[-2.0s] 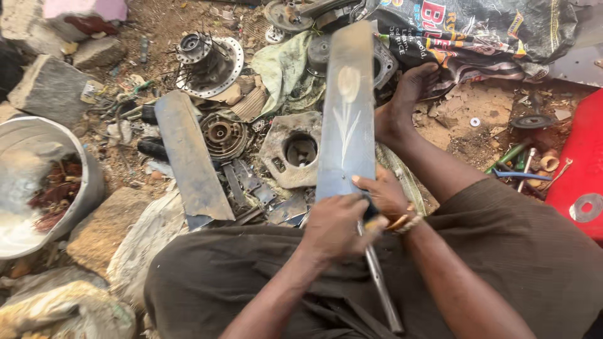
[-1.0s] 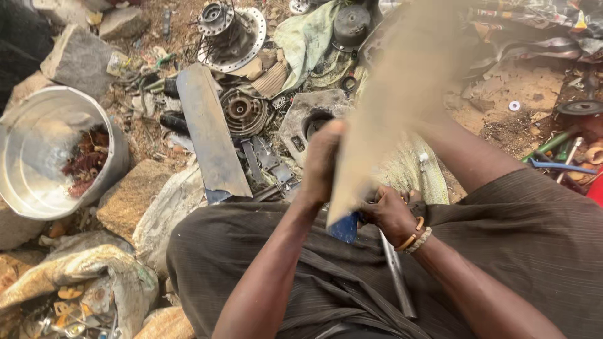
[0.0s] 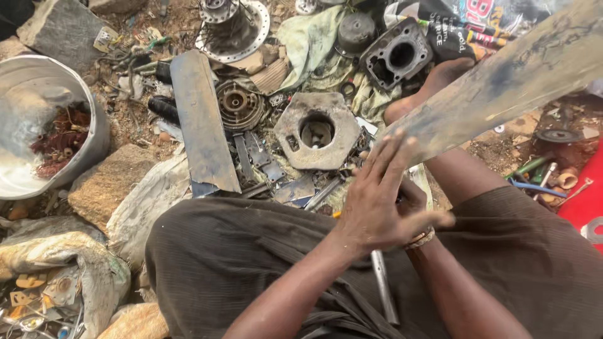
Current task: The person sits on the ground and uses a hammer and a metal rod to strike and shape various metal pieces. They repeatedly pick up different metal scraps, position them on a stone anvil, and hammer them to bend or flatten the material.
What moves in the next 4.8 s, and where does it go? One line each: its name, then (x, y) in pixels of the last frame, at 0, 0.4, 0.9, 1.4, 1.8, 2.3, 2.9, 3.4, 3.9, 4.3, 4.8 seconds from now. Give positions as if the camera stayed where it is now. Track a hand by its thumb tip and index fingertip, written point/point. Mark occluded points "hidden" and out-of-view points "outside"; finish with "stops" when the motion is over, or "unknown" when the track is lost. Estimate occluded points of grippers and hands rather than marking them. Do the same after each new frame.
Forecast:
long blue fan blade with tulip design: (499, 85) (326, 83) (275, 121) (475, 194) (277, 119) (415, 103) (193, 112) (197, 124) stops
blue fan blade root piece with bracket: hidden hidden hidden hidden hidden hidden (369, 174) (365, 171) (357, 206) (369, 190) (392, 166)
left hand: (442, 210)/(402, 139) (345, 129)/(339, 137) (277, 120)/(279, 117) (405, 194)/(397, 150) (256, 98)/(274, 114) (353, 151)/(356, 139) (213, 137)/(211, 144) (345, 171)/(344, 161) (319, 163)/(357, 179) (347, 122)/(357, 165) (389, 169)/(365, 141)
right hand: (402, 173)/(382, 161) (375, 194)/(373, 182) (373, 210)/(365, 178) (386, 189)/(389, 155) (377, 194)/(368, 186) (381, 187)/(374, 179) (382, 177)/(383, 181) (368, 177)/(372, 155) (347, 217)/(350, 182) (361, 196)/(374, 180) (371, 189)/(372, 180)

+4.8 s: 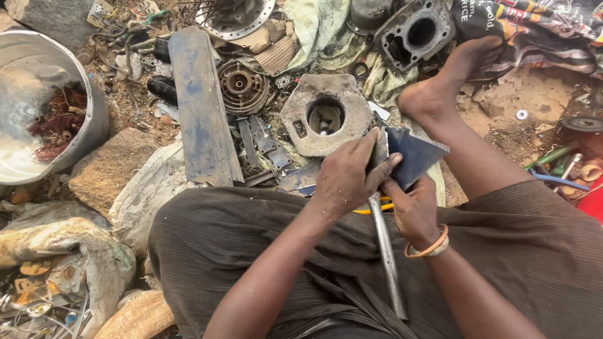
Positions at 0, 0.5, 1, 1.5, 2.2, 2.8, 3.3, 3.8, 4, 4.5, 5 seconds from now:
blue fan blade root piece with bracket: (407, 156) (378, 174) (399, 163) (378, 175) (372, 182) (357, 204) (376, 188) (397, 176) (395, 169) (368, 203) (405, 189)
left hand: (404, 160)/(379, 129) (355, 159)/(345, 178) (367, 169)/(367, 155) (331, 171)/(340, 162) (361, 140)/(355, 157) (361, 148)/(360, 161) (380, 157)/(366, 173) (399, 178)/(386, 183) (394, 167)/(389, 172) (355, 141)/(373, 127) (370, 156)/(381, 117)
right hand: (382, 179)/(383, 169) (381, 199)/(373, 173) (379, 187)/(376, 171) (387, 196)/(382, 176) (373, 173)/(376, 174) (378, 194)/(372, 174) (396, 165)/(379, 166) (422, 140)/(406, 165) (428, 134)/(414, 157) (389, 181)/(380, 172) (405, 175)/(404, 179)

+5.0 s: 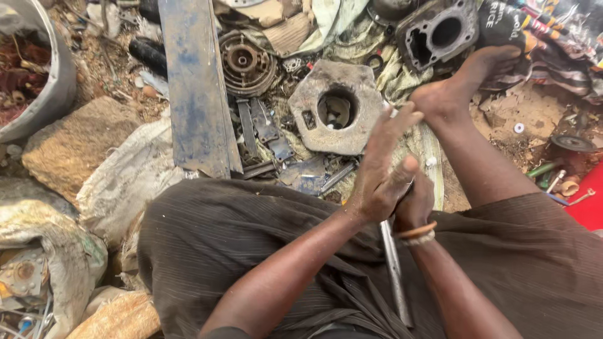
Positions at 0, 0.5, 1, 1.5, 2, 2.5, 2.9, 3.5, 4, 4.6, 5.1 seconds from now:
blue fan blade root piece with bracket: (403, 190) (404, 186) (405, 181) (401, 176) (420, 184) (428, 171) (398, 170) (313, 172) stops
left hand: (407, 162)/(412, 119) (423, 184)/(442, 142) (405, 167)/(394, 166) (399, 171)/(386, 175) (419, 207)/(414, 196) (364, 156)/(365, 151) (338, 154)/(328, 142) (208, 78)/(207, 76) (256, 101)/(245, 94) (203, 91)/(197, 96) (238, 96)/(227, 96)
right hand: (406, 177)/(402, 179) (415, 170)/(399, 170) (418, 158)/(398, 159) (426, 155)/(402, 165) (433, 155)/(408, 160) (458, 144)/(430, 156) (399, 164)/(399, 158) (318, 180)/(318, 171) (493, 133)/(490, 129) (440, 96)/(502, 78) outside

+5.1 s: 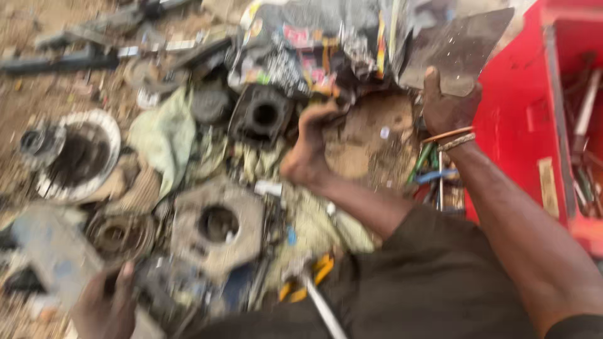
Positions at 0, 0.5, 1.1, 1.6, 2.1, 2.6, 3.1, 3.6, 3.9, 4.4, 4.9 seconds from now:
black printed rice sack: (316, 49) (316, 49) (303, 54) (321, 33) (262, 92) (296, 128) (304, 132) (313, 123) (303, 129) (298, 126) (306, 14)
long dark brown fan blade: (457, 52) (471, 35) hidden hidden hidden (414, 12) stops
left hand: (130, 267)/(123, 270) (140, 262)/(134, 261) (140, 259)/(138, 256) (137, 257)/(137, 253) (134, 254)/(131, 250) (221, 215)/(242, 227) (263, 205)/(272, 214) (311, 230)/(311, 239) (323, 232)/(321, 237) (320, 222)/(322, 234) (314, 225)/(317, 231)
right hand: (435, 61)/(452, 76) (482, 40)/(481, 43) (276, 125)/(295, 95) (288, 153)/(314, 118) (265, 80)/(280, 67) (314, 166)/(316, 171) (312, 195)/(330, 179) (276, 162)/(283, 155) (254, 161)/(279, 132) (266, 159)/(281, 151) (276, 168)/(285, 152)

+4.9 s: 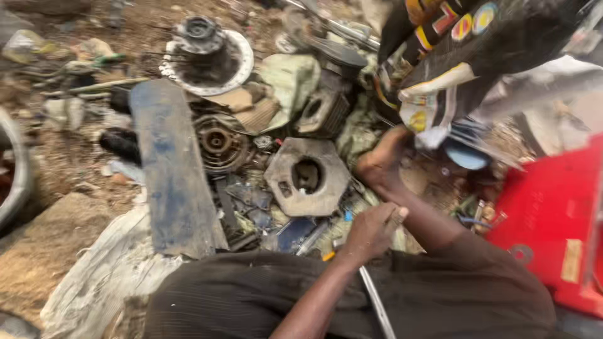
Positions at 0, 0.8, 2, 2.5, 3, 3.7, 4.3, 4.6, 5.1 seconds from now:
black printed rice sack: (471, 57) (445, 38) (285, 218) (472, 137) hidden hidden hidden hidden hidden
short pale green fan blade with bracket: hidden (399, 87) (399, 87) (399, 87) (399, 87) (399, 87) (411, 88) (401, 97) (345, 197)
left hand: (406, 210)/(395, 217) (386, 196)/(380, 191) (262, 212)/(261, 202) (266, 167)/(257, 157) unknown
right hand: (357, 156)/(370, 147) (354, 142)/(381, 127) (323, 221)/(323, 174) (462, 199)/(469, 184) (421, 175)/(422, 161) (414, 221)/(410, 206) (380, 210)/(378, 204) (396, 189)/(391, 189) (378, 223)/(363, 202)

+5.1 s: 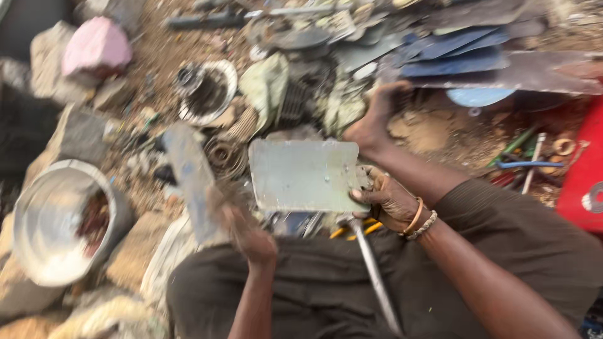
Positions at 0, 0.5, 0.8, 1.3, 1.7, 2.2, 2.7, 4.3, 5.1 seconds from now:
short pale green fan blade with bracket: (306, 176) (301, 242) (341, 232) (361, 226) (368, 183) (358, 190) (356, 181) (348, 198) (350, 203)
pale green fan blade tip piece: hidden hidden hidden hidden hidden (267, 167) (227, 180) hidden hidden
left hand: (233, 211)/(234, 189) (271, 186)/(298, 211) (338, 184)/(335, 205) (337, 177)/(337, 179) (378, 196)/(347, 168) (243, 174)/(253, 179) (207, 185)/(212, 193) (277, 195)/(287, 198) (331, 167)/(342, 176)
right hand: (352, 194)/(345, 176) (333, 223)/(331, 220) (342, 216)/(341, 207) (373, 180)/(346, 196) (384, 170)/(363, 168) (375, 186)/(369, 178) (375, 177)/(371, 176) (366, 206)/(360, 187) (354, 205)/(359, 198)

